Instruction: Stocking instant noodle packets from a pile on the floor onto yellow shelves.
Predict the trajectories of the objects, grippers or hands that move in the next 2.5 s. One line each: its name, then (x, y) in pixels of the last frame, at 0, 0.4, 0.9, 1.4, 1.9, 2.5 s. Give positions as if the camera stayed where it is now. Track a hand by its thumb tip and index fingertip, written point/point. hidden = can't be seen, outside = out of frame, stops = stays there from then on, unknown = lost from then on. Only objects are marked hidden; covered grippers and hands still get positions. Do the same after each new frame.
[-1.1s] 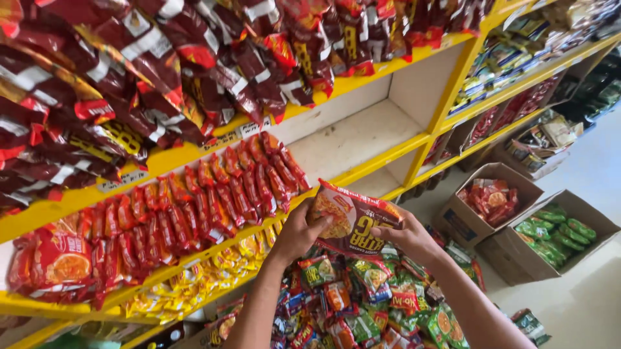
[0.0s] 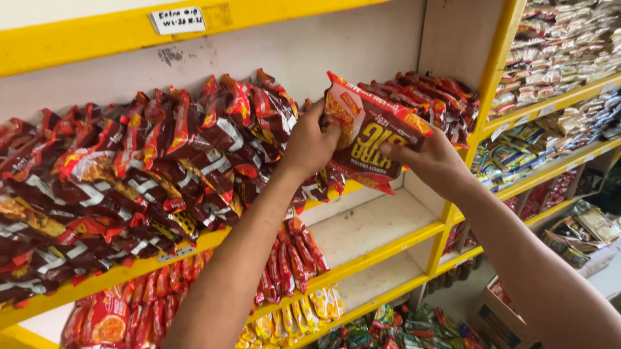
maroon and red Extra Big noodle packet: (374, 134) (349, 73) (315, 73) (296, 76) stops
left hand: (336, 123)/(340, 100) (317, 73)/(309, 58) (289, 96)/(283, 84) (289, 100)/(295, 62) (283, 99)/(286, 94) (295, 96)/(287, 87)
right hand: (381, 151)/(379, 131) (353, 85)/(354, 77) (317, 84)/(334, 74) (300, 96)/(308, 74) (306, 107)/(305, 85) (303, 106)/(306, 83)

